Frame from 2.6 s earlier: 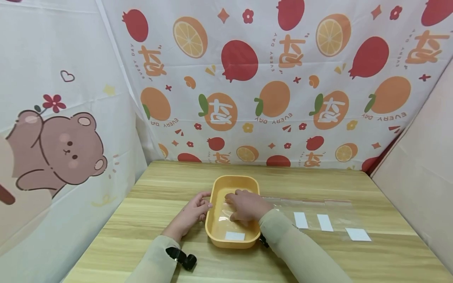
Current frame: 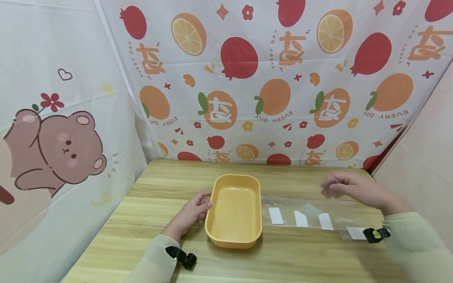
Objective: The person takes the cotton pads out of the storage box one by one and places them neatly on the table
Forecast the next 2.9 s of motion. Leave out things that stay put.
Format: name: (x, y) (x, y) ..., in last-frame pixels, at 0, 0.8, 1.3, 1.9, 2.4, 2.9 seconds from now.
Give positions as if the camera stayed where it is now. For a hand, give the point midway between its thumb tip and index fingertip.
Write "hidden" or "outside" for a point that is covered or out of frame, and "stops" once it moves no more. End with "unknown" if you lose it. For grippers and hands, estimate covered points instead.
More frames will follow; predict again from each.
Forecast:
cotton pad in clear zip bag: (319, 207) (403, 238) (387, 234) (381, 225) stops
right hand: (315, 188) (382, 222) (368, 216) (358, 206) (352, 208) (352, 208)

